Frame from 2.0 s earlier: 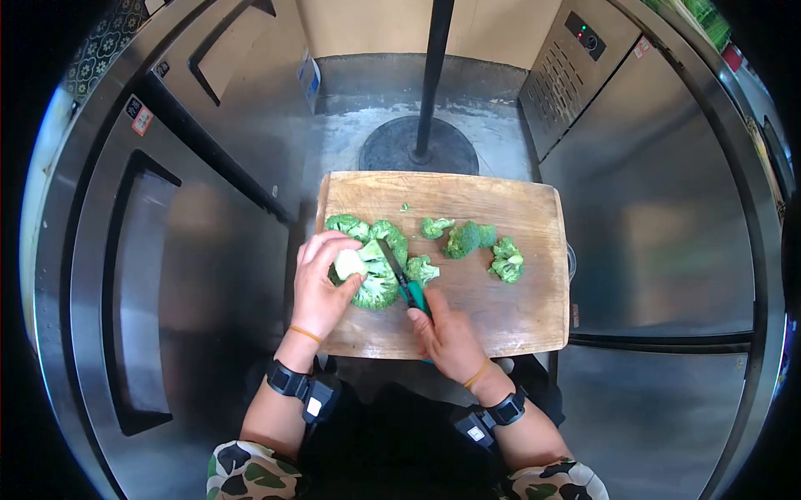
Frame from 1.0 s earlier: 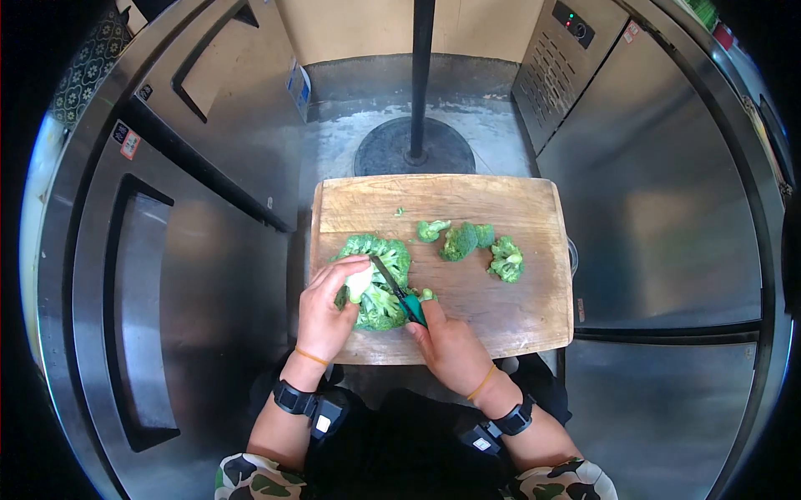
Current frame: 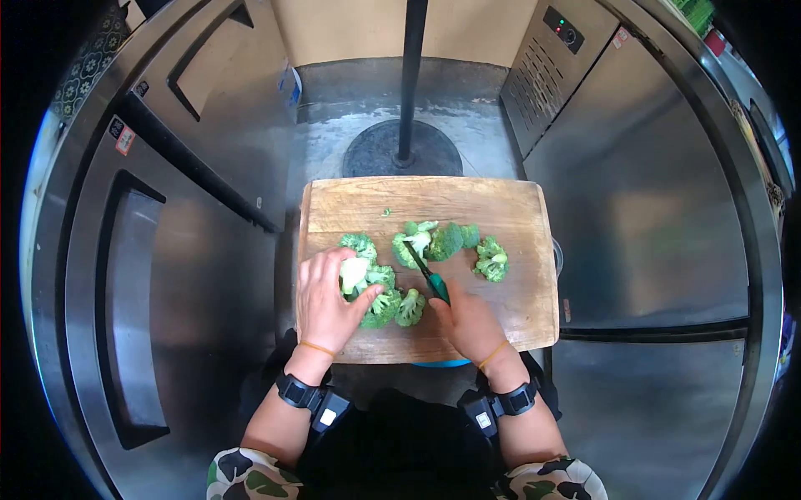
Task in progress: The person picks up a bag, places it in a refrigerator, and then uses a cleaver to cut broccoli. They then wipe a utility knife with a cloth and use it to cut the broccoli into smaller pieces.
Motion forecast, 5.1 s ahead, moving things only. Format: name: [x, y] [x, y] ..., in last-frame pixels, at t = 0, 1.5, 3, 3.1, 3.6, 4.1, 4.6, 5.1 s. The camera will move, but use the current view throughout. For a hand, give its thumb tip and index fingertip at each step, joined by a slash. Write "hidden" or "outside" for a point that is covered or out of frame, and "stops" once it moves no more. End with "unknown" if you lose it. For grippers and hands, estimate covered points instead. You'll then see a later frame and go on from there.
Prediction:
green-handled utility knife: [432, 279] [385, 304] [392, 292] [391, 291] [395, 288] [372, 304] [367, 297] [371, 295]
broccoli head with stalk: [363, 278] [344, 270] [342, 266] [335, 266] stops
left hand: [360, 288]/[354, 258] [337, 288]/[337, 260] [342, 279]/[333, 254] [336, 278]/[318, 250] [336, 286]/[321, 258] [338, 290]/[323, 263] stops
right hand: [434, 302]/[444, 291] [387, 326]/[400, 318] [392, 313]/[402, 295] [392, 313]/[403, 297] [394, 311]/[408, 302] [375, 327]/[391, 320] [368, 319]/[384, 309] [377, 322]/[392, 309]

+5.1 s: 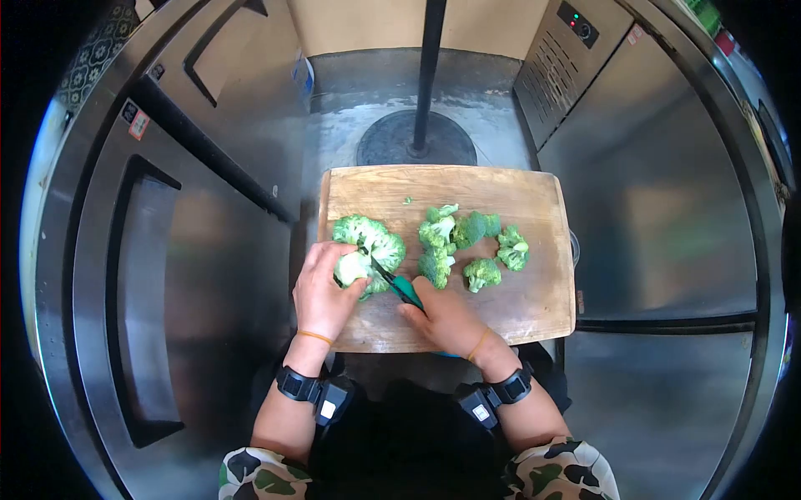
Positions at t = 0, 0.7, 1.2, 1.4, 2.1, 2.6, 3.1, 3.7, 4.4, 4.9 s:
green-handled utility knife: [396, 282] [373, 259] [375, 260] [381, 261] [497, 213] [460, 236] [395, 291] [389, 290] [407, 294] [408, 299]
broccoli head with stalk: [362, 257] [360, 253] [359, 258] [357, 257] [352, 254] [360, 253] [358, 253] [356, 253] [367, 271] [369, 276]
left hand: [364, 279]/[351, 251] [364, 290]/[353, 257] [369, 297]/[354, 267] [370, 291]/[353, 263] [346, 277]/[337, 238] [355, 270]/[340, 233] [351, 279]/[344, 242] [353, 276]/[344, 239] [371, 294]/[361, 258] [375, 297]/[365, 264]
right hand: [402, 310]/[416, 297] [379, 278]/[382, 253] [379, 279]/[388, 260] [384, 279]/[391, 261] [461, 238]/[469, 229] [448, 260]/[462, 234] [394, 314]/[411, 301] [386, 313]/[406, 304] [412, 320]/[425, 304] [417, 325]/[424, 303]

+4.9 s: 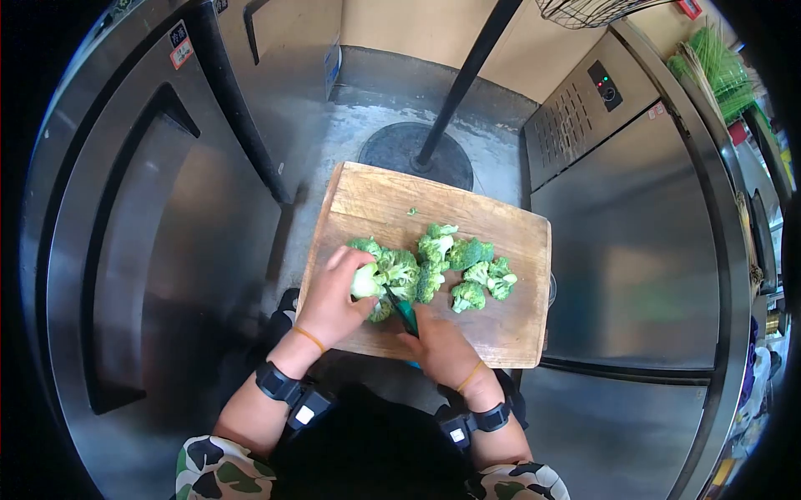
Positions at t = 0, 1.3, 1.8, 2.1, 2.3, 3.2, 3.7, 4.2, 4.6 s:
green-handled utility knife: [400, 306] [577, 258] [535, 258] [407, 287] [398, 291] [396, 285] [401, 270] [370, 290] [363, 288]
broccoli head with stalk: [373, 276] [363, 258] [372, 252] [379, 252] [378, 252] [369, 253] [348, 250] stops
broccoli floret: [399, 270] [546, 265] [516, 268] [523, 274] stops
round broccoli floret: hidden hidden hidden hidden hidden [415, 243] [402, 248] [405, 256] [405, 256]
left hand: [373, 298]/[373, 264] [353, 269]/[354, 240] [361, 268]/[361, 244] [365, 270]/[368, 245] [364, 270]/[367, 245] [351, 272]/[363, 241] [342, 271]/[346, 239] [337, 274]/[334, 240] [343, 277]/[338, 245]
right hand: [405, 333]/[415, 313] [553, 265]/[559, 261] [516, 272]/[526, 266] [402, 310]/[417, 301] [394, 315]/[408, 307] [393, 307]/[408, 299] [392, 293]/[405, 288] [368, 311]/[386, 305] [358, 309]/[377, 306]

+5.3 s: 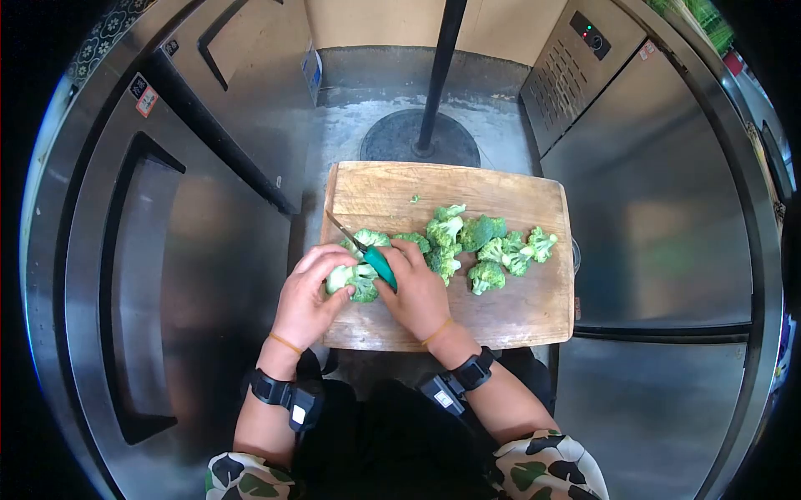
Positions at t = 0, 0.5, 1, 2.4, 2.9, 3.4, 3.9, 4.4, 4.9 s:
green-handled utility knife: [370, 256] [394, 260] [478, 225] [375, 281] [441, 255] [532, 276] [503, 269] [381, 286] [374, 279]
broccoli head with stalk: [352, 275] [356, 263] [328, 237] [345, 256] [381, 268] [351, 227] [351, 235] [346, 243] [342, 244]
left hand: [347, 290]/[351, 265] [344, 264]/[344, 247] [301, 251]/[315, 247] [315, 255]/[328, 249] [346, 267]/[366, 263] [319, 242]/[330, 228] [323, 247]/[342, 239] [319, 259]/[337, 249] [302, 241]/[336, 246]
right hand: [380, 283]/[381, 253] [402, 281]/[415, 258] [462, 249]/[478, 225] [380, 306]/[392, 285] [412, 284]/[433, 243] [522, 305]/[530, 279] [487, 287]/[501, 260] [382, 310]/[397, 291] [374, 303]/[389, 285]

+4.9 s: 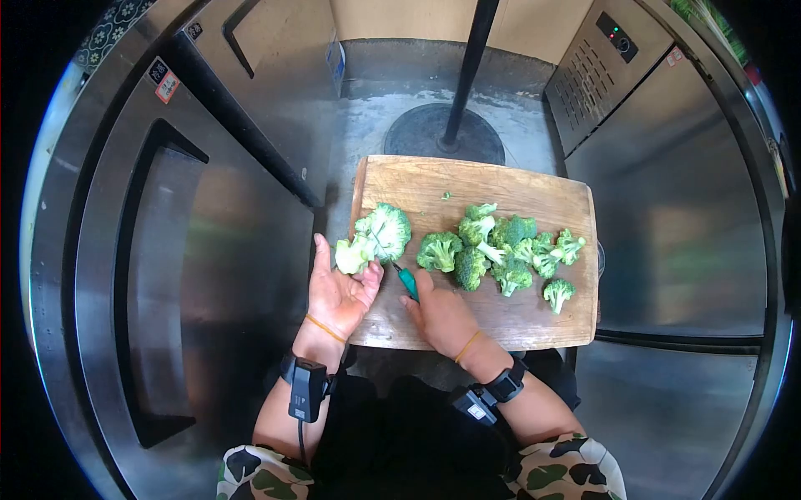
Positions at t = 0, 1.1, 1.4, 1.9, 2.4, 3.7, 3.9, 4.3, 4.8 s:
green-handled utility knife: [404, 276] [436, 259] [546, 232] [614, 262] [421, 288] [403, 280] [403, 279] [397, 277] [420, 284]
broccoli head with stalk: [373, 240] [406, 247] [384, 223] [379, 230] [380, 245] [380, 249] [381, 248] [380, 250] [401, 256]
small broccoli floret: hidden hidden [517, 230] [574, 274] stops
left hand: [331, 236]/[366, 241] [388, 256]/[387, 255] [354, 233]/[367, 236] [349, 234]/[373, 234] [378, 272]/[367, 254] [368, 273]/[359, 257] [367, 271]/[359, 256] [364, 267]/[359, 257] [379, 272]/[381, 257]
right hand: [404, 301]/[419, 283] [437, 285]/[451, 253] [526, 257]/[544, 237] [598, 272]/[607, 270] [423, 311]/[439, 295] [401, 300]/[423, 291] [399, 296]/[421, 288] [394, 297]/[420, 285] [413, 301]/[440, 293]

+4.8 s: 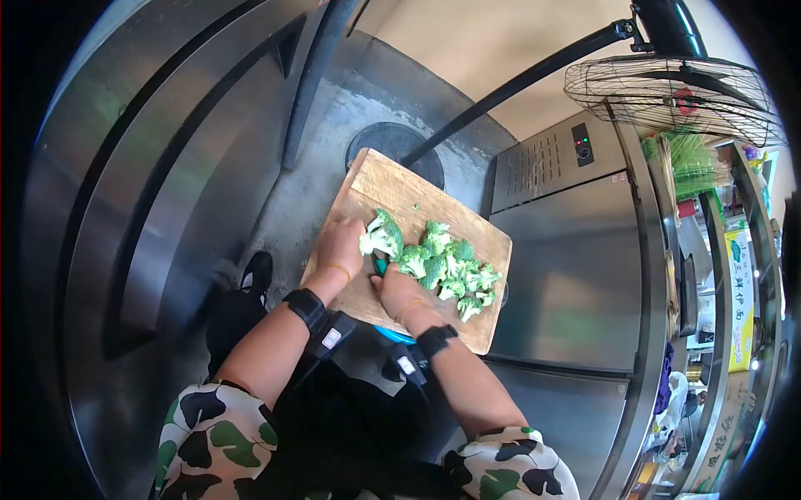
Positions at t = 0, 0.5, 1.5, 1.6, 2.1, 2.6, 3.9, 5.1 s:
green-handled utility knife: [380, 265] [377, 279] [521, 490] outside outside [508, 321] [406, 244] [396, 285]
broccoli head with stalk: [377, 237] [353, 244] [500, 499] outside hidden hidden hidden hidden
broccoli crown piece: hidden [387, 232] [387, 232] [387, 232] [387, 232] [387, 232] [372, 243] [374, 242]
left hand: [352, 244]/[360, 232] [351, 251]/[349, 236] [473, 442]/[473, 425] [457, 426]/[459, 413] [436, 376]/[447, 365] [432, 250]/[457, 218] [366, 256]/[372, 229] [357, 238]/[372, 223]
right hand: [373, 276]/[392, 277] [371, 290]/[384, 285] outside/[509, 488] outside outside [503, 334]/[496, 312] [397, 264]/[398, 256] [396, 300]/[405, 299]

